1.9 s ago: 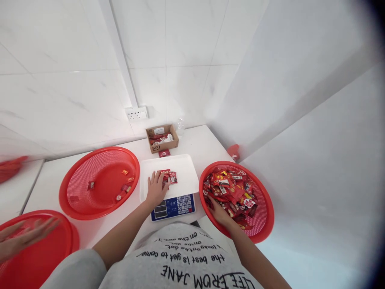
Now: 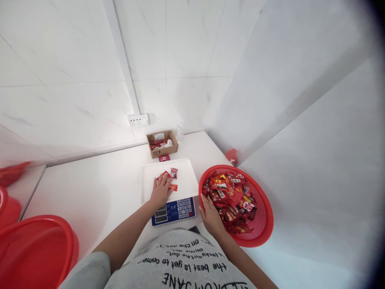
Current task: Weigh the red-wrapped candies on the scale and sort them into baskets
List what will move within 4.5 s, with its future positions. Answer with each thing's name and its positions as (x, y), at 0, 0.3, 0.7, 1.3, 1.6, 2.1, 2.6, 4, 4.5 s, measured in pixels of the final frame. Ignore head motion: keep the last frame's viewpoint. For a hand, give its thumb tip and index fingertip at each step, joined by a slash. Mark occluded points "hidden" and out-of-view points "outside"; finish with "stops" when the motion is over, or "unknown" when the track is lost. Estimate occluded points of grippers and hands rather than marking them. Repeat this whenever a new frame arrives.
bunch of red candy packets: (168, 175) (168, 173) (166, 172) (166, 170) (165, 171) (163, 173) (166, 174) (103, 177) (103, 177)
small orange candy packet: (173, 187) (173, 187) (173, 180) (175, 180) (173, 178) (170, 182) (172, 180) (115, 187) (115, 187)
left hand: (172, 188)/(172, 180) (178, 188)/(177, 173) (173, 182)/(175, 173) (178, 182)/(175, 172) (174, 179)/(176, 173) (175, 185)/(176, 174) (175, 184)/(175, 174) (130, 183)/(128, 178) (151, 189)/(152, 182)

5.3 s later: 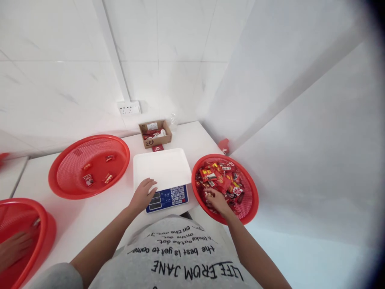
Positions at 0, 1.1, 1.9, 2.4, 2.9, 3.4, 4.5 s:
red candy packet with white label: hidden (147, 172) (144, 163) stops
large red and yellow candy packet: hidden hidden hidden hidden hidden (177, 182) (152, 176)
dark red candy packet with white logo: hidden hidden hidden hidden hidden (184, 176) (165, 178)
left hand: (155, 188)/(157, 184) (158, 170)/(153, 166) (167, 181)/(168, 171) (168, 200)/(168, 191) (164, 200)/(165, 192) (181, 187)/(182, 181) (151, 180)/(145, 175)
right hand: (205, 194)/(204, 190) (176, 180)/(176, 168) (203, 199)/(202, 193) (204, 200)/(202, 199) (211, 190)/(208, 189) (184, 172)/(181, 170) (204, 193)/(201, 188)

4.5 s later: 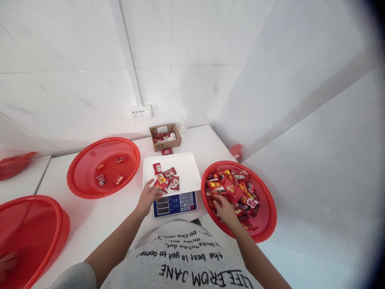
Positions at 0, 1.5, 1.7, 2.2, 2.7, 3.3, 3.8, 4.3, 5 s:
small orange candy packet: hidden hidden hidden (180, 201) (164, 192) (166, 166) (162, 163) stops
dark red candy packet with white logo: hidden hidden (219, 200) (182, 207) (190, 200) (190, 194) (181, 173) stops
left hand: (160, 184)/(154, 179) (171, 201)/(170, 199) (170, 201)/(169, 200) (183, 203)/(183, 198) (166, 187)/(165, 185) (168, 173)/(166, 165) (172, 181)/(168, 169) (176, 185)/(175, 169) (142, 169)/(138, 160)
right hand: (214, 201)/(211, 196) (215, 208)/(210, 205) (220, 201)/(217, 198) (184, 211)/(179, 207) (192, 202)/(188, 199) (191, 197)/(189, 194) (194, 187)/(191, 178) (198, 195)/(194, 185) (198, 195)/(194, 186)

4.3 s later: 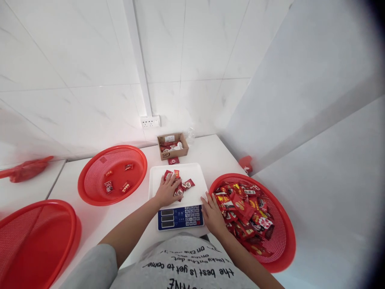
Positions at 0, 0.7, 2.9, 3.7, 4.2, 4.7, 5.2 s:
red plastic basket: (34, 244) (34, 244) hidden (114, 185) stops
large red and yellow candy packet: (166, 195) (166, 195) (166, 195) (164, 191) (151, 183) (133, 186) (133, 186)
left hand: (182, 196)/(182, 179) (149, 177)/(146, 169) unknown
right hand: (205, 209)/(201, 198) (205, 209)/(200, 199) (205, 210)/(200, 201) (205, 209)/(200, 201) (205, 209)/(200, 201) (206, 208)/(200, 198) (218, 207)/(209, 194)

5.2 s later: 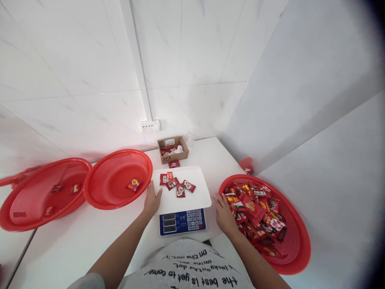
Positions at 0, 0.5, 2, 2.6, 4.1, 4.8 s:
red candy packet with white label: (164, 179) (166, 178) (141, 177) hidden hidden hidden
dark red candy packet: (173, 184) (173, 184) (179, 184) (144, 169) hidden hidden
left hand: (160, 189)/(153, 180) (162, 181)/(153, 174) (179, 188)/(180, 182) (146, 171)/(146, 166) (172, 179)/(173, 179) (135, 186)/(134, 184)
right hand: (220, 210)/(211, 197) (219, 209)/(211, 195) (217, 207)/(210, 194) (217, 207)/(211, 194) (216, 206)/(210, 195) (216, 204)/(218, 191)

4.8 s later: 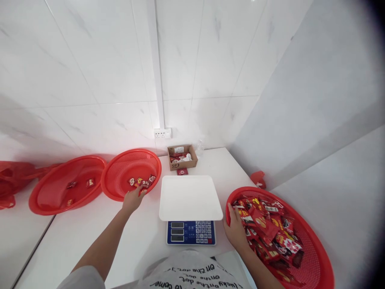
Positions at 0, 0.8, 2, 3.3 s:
left hand: (145, 189)/(143, 188) (141, 188)/(139, 180) (193, 223)/(196, 216) (191, 229)/(195, 223)
right hand: (225, 217)/(227, 204) (223, 217)/(229, 203) (239, 238)/(230, 230) (235, 202)/(231, 196)

